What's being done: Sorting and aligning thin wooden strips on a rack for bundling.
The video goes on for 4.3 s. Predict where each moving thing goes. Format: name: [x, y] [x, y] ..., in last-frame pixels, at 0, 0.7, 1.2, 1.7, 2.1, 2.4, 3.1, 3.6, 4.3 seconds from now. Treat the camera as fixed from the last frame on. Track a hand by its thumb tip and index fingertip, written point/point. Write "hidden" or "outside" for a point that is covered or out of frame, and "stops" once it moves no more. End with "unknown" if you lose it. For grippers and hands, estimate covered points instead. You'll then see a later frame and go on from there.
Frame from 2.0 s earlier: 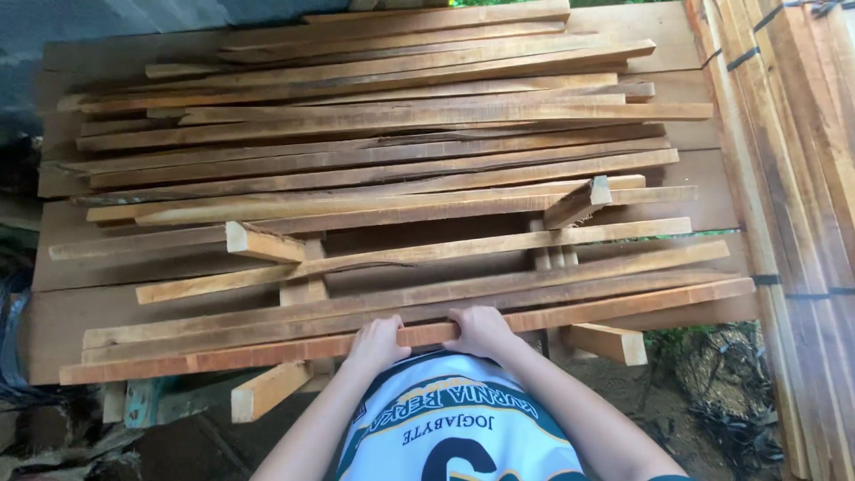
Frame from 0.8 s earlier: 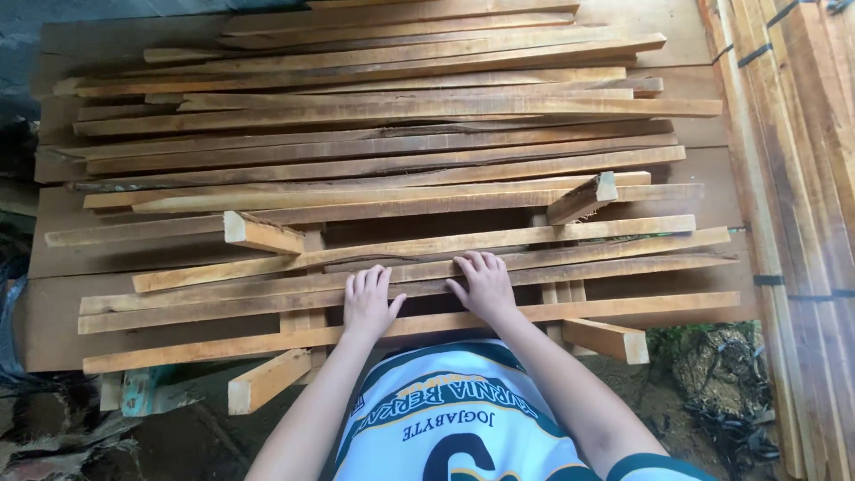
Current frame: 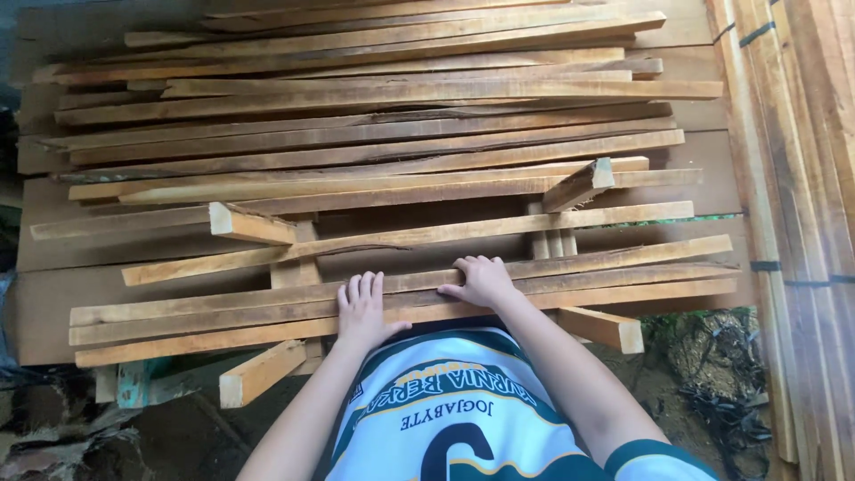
left hand: [408, 328]/[379, 274] [410, 328]/[383, 275] [410, 328]/[384, 279] [394, 329]/[390, 295] [390, 330]/[381, 281] [393, 332]/[383, 275] [396, 330]/[382, 270] [395, 335]/[384, 279] [397, 334]/[386, 276]
right hand: [441, 287]/[455, 270] [430, 294]/[451, 279] [433, 292]/[447, 275] [439, 282]/[451, 262] [432, 290]/[441, 267] [433, 290]/[436, 269] [414, 289]/[446, 281] [416, 286]/[450, 285] [435, 251]/[445, 222]

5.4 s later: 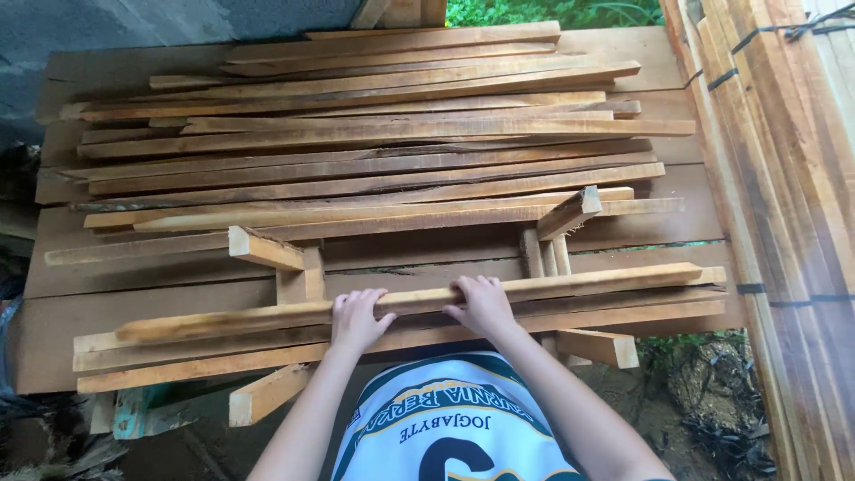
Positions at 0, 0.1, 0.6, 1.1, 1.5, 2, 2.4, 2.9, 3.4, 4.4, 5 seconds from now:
wavy wooden strip with bark edge: [415, 299] [418, 313] [415, 329] [422, 327] [420, 325] [419, 324] [423, 317] [423, 323] [422, 335] [428, 331] [428, 331]
left hand: [392, 319]/[386, 296] [392, 331]/[388, 305] [402, 342]/[395, 317] [395, 343]/[397, 318] [393, 341]/[396, 319] [389, 335]/[392, 314] [393, 319]/[394, 307] [396, 339]/[396, 309] [403, 345]/[401, 322] [426, 338]/[418, 322] [434, 313]/[419, 322]
right hand: [449, 312]/[455, 291] [452, 323]/[452, 298] [447, 337]/[447, 313] [456, 335]/[453, 310] [458, 333]/[453, 309] [456, 333]/[452, 309] [455, 323]/[451, 301] [446, 325]/[455, 309] [445, 320]/[458, 292] [430, 300]/[451, 292] [411, 232]/[415, 228]

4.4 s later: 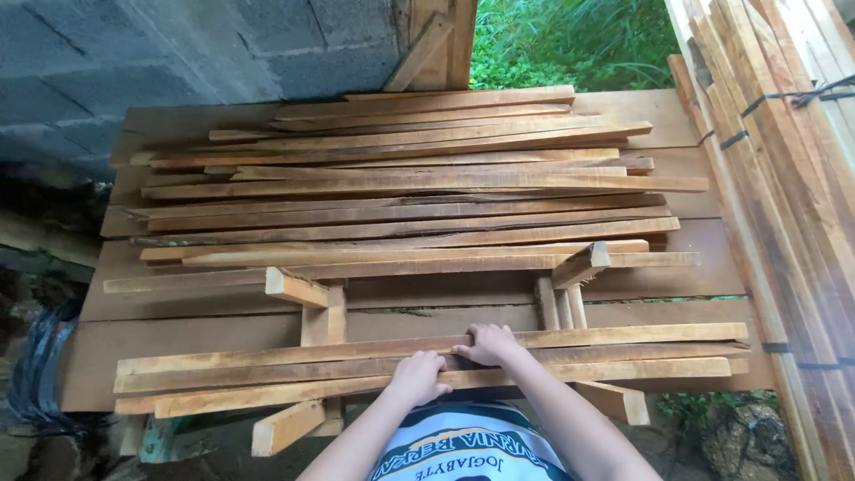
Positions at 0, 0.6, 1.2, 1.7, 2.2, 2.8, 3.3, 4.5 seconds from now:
long pale strip with grey patch: [385, 138] [385, 138] [385, 138] [395, 152] [416, 151] [432, 220] [444, 248] [436, 348]
orange strip with dark streak: [402, 150] [402, 150] [402, 150] [407, 171] [428, 185] [449, 242] [429, 242] [429, 242]
left hand: [447, 387]/[440, 371] [456, 362]/[441, 370] [385, 180]/[370, 161] [368, 195]/[362, 167] [387, 214]/[380, 182] [411, 261]/[399, 227] [433, 262]/[404, 259] [435, 362]/[428, 343]
right hand: [452, 349]/[472, 340] [434, 283]/[437, 278] [450, 173]/[462, 139] [462, 191]/[466, 166] [501, 198]/[500, 158] [486, 256]/[489, 214] [474, 257]/[508, 247] [466, 357]/[471, 337]

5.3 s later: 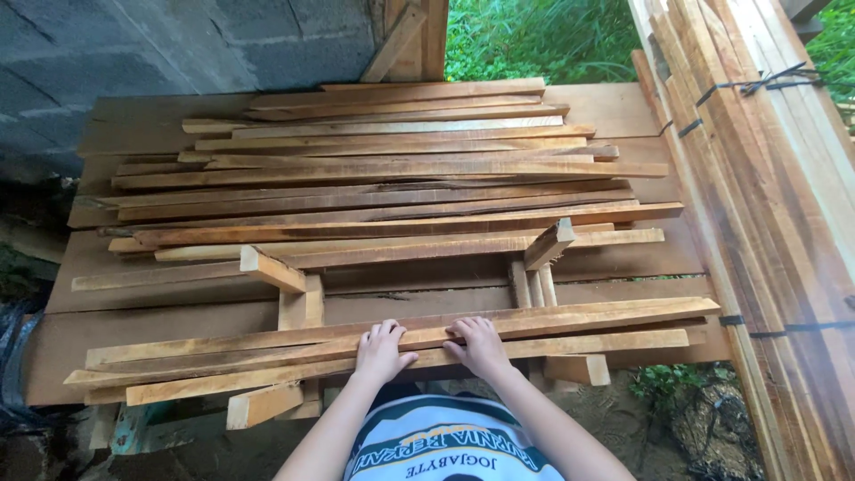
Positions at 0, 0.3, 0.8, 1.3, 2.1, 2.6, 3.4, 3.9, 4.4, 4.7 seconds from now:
left hand: [414, 359]/[403, 333] [413, 357]/[402, 331] [405, 362]/[404, 330] [407, 370]/[403, 331] [414, 372]/[400, 309] [415, 369]/[400, 317] stops
right hand: [447, 346]/[450, 332] [447, 345]/[448, 324] [444, 344]/[451, 324] [440, 365]/[449, 326] [434, 348]/[448, 333] stops

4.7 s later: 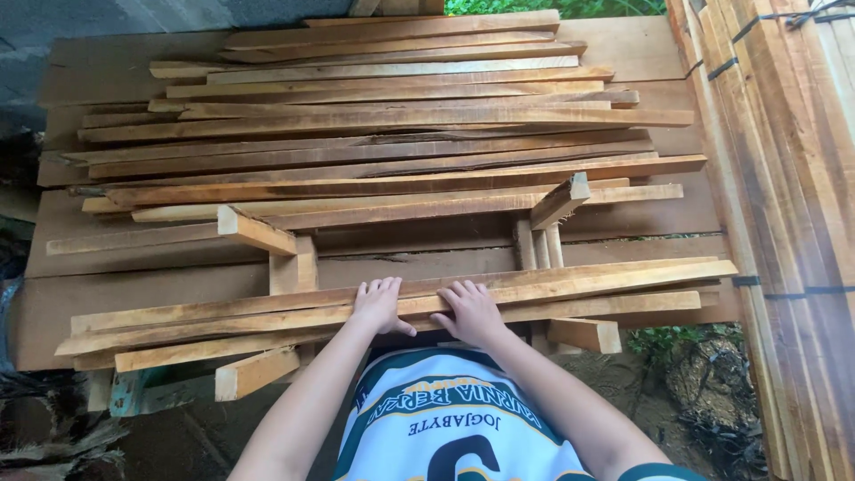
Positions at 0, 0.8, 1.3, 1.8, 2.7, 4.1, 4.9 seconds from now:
reddish-brown wooden strip: [370, 215] [370, 215] [370, 215] [370, 215] [370, 215] [377, 210] [416, 216]
left hand: [414, 335]/[399, 280] [413, 337]/[398, 283] [413, 336]/[398, 282] [413, 336]/[400, 282] [402, 337]/[404, 297] [347, 237]/[343, 211] [381, 251]/[373, 235]
right hand: [437, 315]/[442, 293] [430, 321]/[445, 296] [431, 311]/[436, 294] [427, 310]/[435, 290] [416, 285]/[439, 288] [452, 226]/[450, 204] [456, 237]/[481, 220]

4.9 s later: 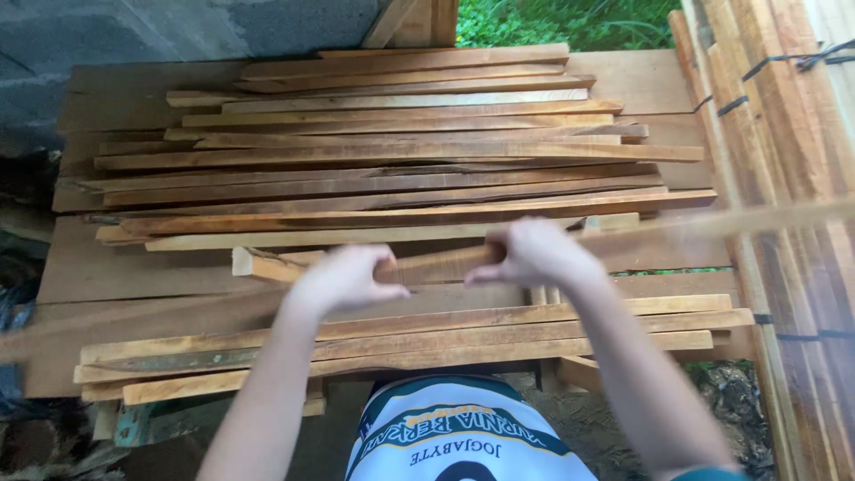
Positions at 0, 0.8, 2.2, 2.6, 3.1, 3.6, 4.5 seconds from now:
reddish-brown wooden strip: [434, 266] [425, 315] [423, 319] [424, 317] [420, 321] stops
left hand: [396, 293]/[388, 274] [406, 329]/[401, 309] [407, 343]/[395, 312] [409, 345]/[395, 313] [407, 344]/[395, 316] [409, 370]/[394, 309] [404, 367]/[393, 308]
right hand: [471, 279]/[495, 260] [454, 326]/[461, 304] [436, 316]/[458, 313] [444, 322]/[450, 306] [445, 325]/[449, 308] [442, 324]/[451, 307] [456, 362]/[448, 303]

